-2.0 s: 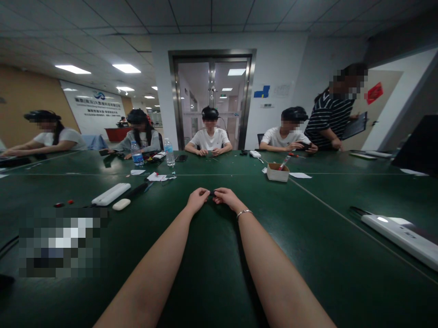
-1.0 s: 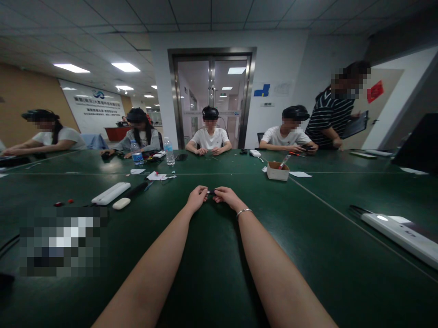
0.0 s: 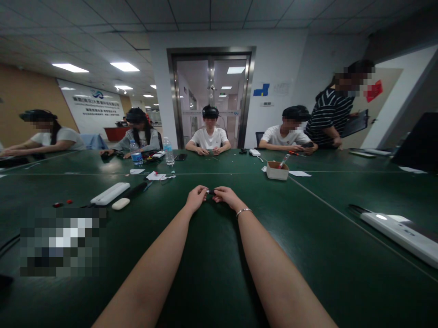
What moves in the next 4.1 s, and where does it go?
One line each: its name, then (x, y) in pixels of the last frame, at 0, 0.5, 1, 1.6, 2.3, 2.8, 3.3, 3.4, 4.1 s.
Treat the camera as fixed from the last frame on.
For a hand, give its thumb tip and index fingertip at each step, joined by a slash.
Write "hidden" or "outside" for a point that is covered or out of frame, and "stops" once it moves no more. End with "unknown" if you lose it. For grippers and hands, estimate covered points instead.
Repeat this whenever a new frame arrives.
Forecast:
right hand: (226, 194)/(225, 194) (226, 194)/(225, 193) (226, 194)/(225, 193) (223, 191)/(224, 190) (223, 192)/(222, 187) (226, 190)/(225, 185) (225, 188)/(224, 185) (224, 187)/(224, 186) (220, 185)/(221, 188)

